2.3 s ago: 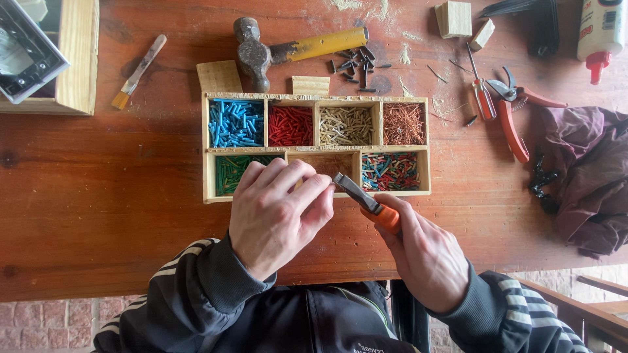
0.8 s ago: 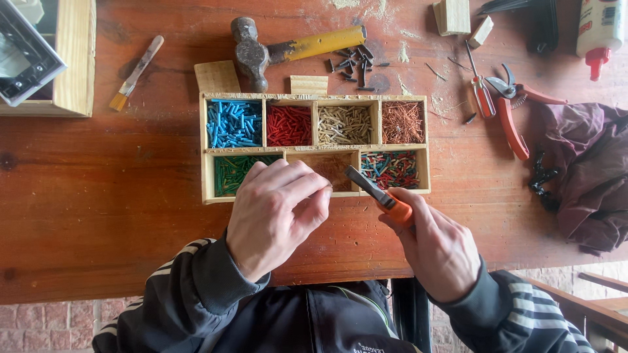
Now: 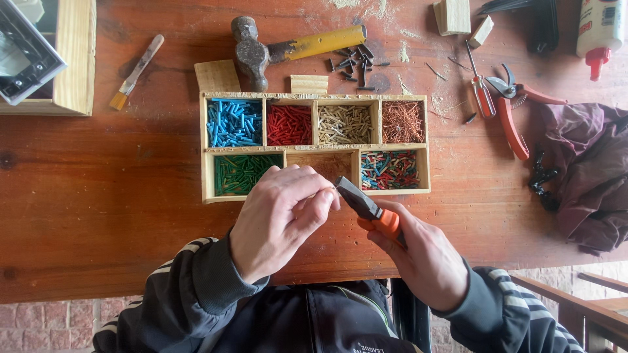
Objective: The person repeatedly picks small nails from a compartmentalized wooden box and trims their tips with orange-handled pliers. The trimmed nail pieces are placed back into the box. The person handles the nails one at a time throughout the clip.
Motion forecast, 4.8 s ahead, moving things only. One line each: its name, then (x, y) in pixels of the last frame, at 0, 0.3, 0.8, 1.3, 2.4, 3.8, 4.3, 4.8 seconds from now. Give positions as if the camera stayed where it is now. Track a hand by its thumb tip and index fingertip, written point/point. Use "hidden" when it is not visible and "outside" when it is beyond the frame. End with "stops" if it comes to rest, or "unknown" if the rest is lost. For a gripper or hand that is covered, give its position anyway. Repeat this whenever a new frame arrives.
orange-handled pliers: (378, 218) (372, 219) (359, 222) (361, 219) (368, 218) (391, 193) (386, 205) (374, 223)
small white nail-like wire piece: (335, 188) (335, 189) (332, 185) (330, 183) (328, 187) hidden (321, 179) (327, 184)
left hand: (330, 194)/(332, 214) (329, 194)/(327, 213) (331, 194)/(327, 203) (329, 190)/(323, 196) (331, 195)/(318, 213) (307, 179)/(308, 201) (321, 186)/(320, 187) (309, 176)/(317, 176)
right hand: (372, 235)/(370, 203) (370, 230)/(356, 219) (358, 240)/(352, 212) (355, 237)/(352, 204) (358, 228)/(369, 194) (398, 206)/(399, 177) (386, 222)/(387, 198) (373, 239)/(368, 235)

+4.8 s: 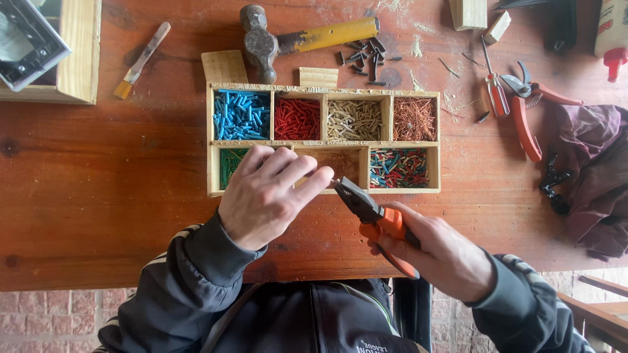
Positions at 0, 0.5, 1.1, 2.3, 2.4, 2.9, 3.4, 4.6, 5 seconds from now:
orange-handled pliers: (381, 222) (379, 219) (375, 215) (377, 217) (378, 215) (380, 214) (378, 212) (482, 174) (470, 163)
small white nail-like wire piece: (335, 180) (330, 185) hidden hidden hidden (329, 180) (330, 180) (325, 174) (322, 169)
right hand: (380, 238)/(374, 234) (388, 236)/(369, 230) (382, 231)/(369, 234) (383, 231)/(366, 223) (384, 230)/(370, 225) (389, 233)/(372, 227) (386, 231)/(372, 220) (473, 201)/(487, 168) (460, 186)/(488, 162)

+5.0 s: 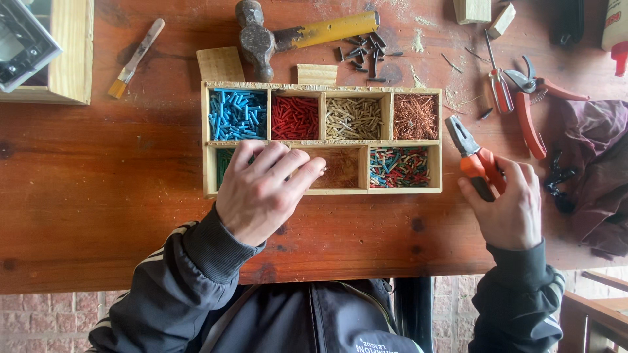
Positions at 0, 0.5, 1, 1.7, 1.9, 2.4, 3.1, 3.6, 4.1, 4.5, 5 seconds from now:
small white nail-like wire piece: (324, 170) (323, 170) (330, 168) (331, 174) (331, 176) (331, 180) (334, 178) (335, 182) (339, 182) (340, 183) hidden
left hand: (314, 163)/(318, 164) (303, 159)/(316, 161) (313, 160)/(322, 160) (319, 167)/(325, 165) (313, 161)/(323, 164) (317, 168)/(329, 171) (319, 169)/(334, 174) (328, 178)/(333, 173) (338, 180)/(333, 176) (336, 179)/(332, 181) (329, 168)/(322, 176)
right hand: (464, 184)/(493, 160) (464, 186)/(497, 155) (337, 174)/(336, 163) (352, 173)/(345, 179) (357, 167)/(351, 173) (341, 170)/(354, 174) (342, 181)/(342, 176) (343, 187)/(345, 185) (347, 184)/(347, 179) (344, 186)/(347, 178) (360, 183)/(359, 186)

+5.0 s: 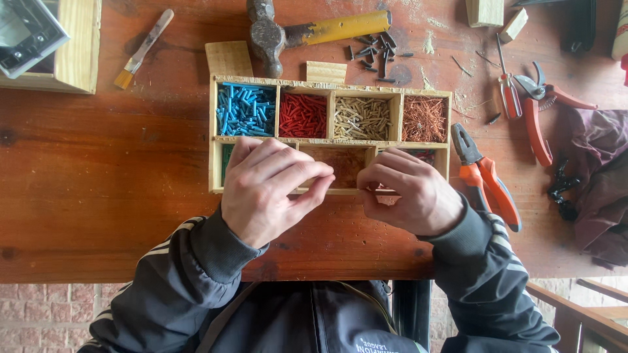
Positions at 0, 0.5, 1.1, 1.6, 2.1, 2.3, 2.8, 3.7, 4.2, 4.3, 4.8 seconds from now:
small white nail-like wire piece: hidden hidden (352, 184) (351, 182) (342, 178) (338, 177) (334, 179) (338, 182) (336, 177) hidden hidden
left hand: (334, 168)/(326, 175) (336, 170)/(329, 175) (351, 181)/(348, 180) (349, 176)/(345, 185) (338, 180)/(336, 183) (337, 181)/(333, 183) (336, 178)/(334, 184) (338, 184)/(337, 188) (335, 177)/(331, 178) (334, 171)/(327, 173) (286, 149)/(281, 152)
right hand: (365, 184)/(363, 187) (361, 186)/(365, 189) (358, 180)/(359, 180) (355, 180)/(352, 181) (352, 185)/(352, 179) (345, 187)/(344, 177) (340, 183)/(340, 177) (343, 185)/(342, 182) (344, 181)/(342, 176) (354, 164)/(355, 164) (408, 126)/(404, 123)

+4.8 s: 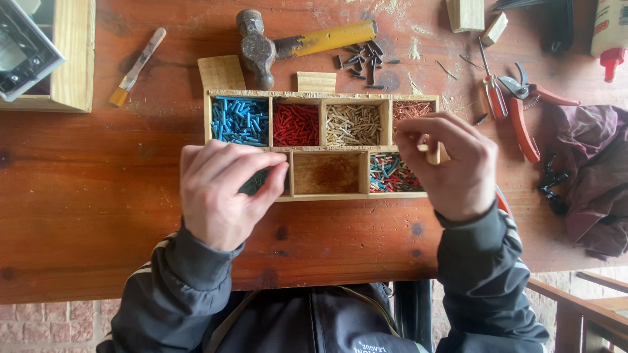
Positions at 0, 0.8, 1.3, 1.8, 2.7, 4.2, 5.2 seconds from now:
orange-handled pliers: (501, 201) (501, 201) (501, 201) (501, 201) (467, 173) (401, 204) (396, 205)
small nail-like wire piece: hidden hidden hidden (356, 174) (319, 164) (335, 180) (332, 185)
left hand: (282, 159)/(278, 163) (264, 162)/(258, 166) (266, 164)/(259, 166) (347, 192)/(340, 165) (320, 153)/(313, 159) (321, 160)/(327, 171) (324, 171)/(326, 179)
right hand: (400, 133)/(396, 129) (391, 174)/(387, 168) (391, 172)/(387, 170) (364, 179)/(364, 174) (461, 199)/(488, 163) (416, 218)/(397, 217) (406, 219)/(393, 220)

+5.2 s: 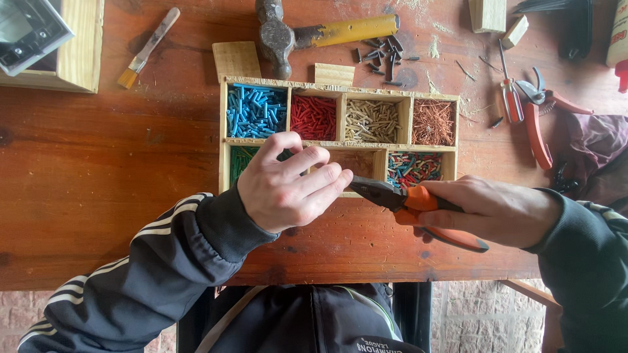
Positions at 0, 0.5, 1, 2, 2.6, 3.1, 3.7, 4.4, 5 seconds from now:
orange-handled pliers: (413, 205) (414, 204) (418, 207) (419, 202) (424, 205) (435, 202) (432, 205) (412, 206) (409, 206)
left hand: (344, 167)/(344, 175) (344, 161)/(342, 175) (346, 185)/(347, 177) (357, 191)/(342, 179) (349, 187)/(333, 191) (346, 176)/(345, 180) (345, 165)/(339, 165) (336, 157)/(351, 162) (342, 162)/(341, 170)
right hand: (422, 219)/(405, 220) (423, 216)/(413, 222) (426, 221)/(416, 225) (426, 222)/(431, 216) (434, 223)/(434, 213) (443, 221)/(434, 217) (444, 218)/(451, 215) (422, 221)/(399, 216) (419, 218)/(400, 219)

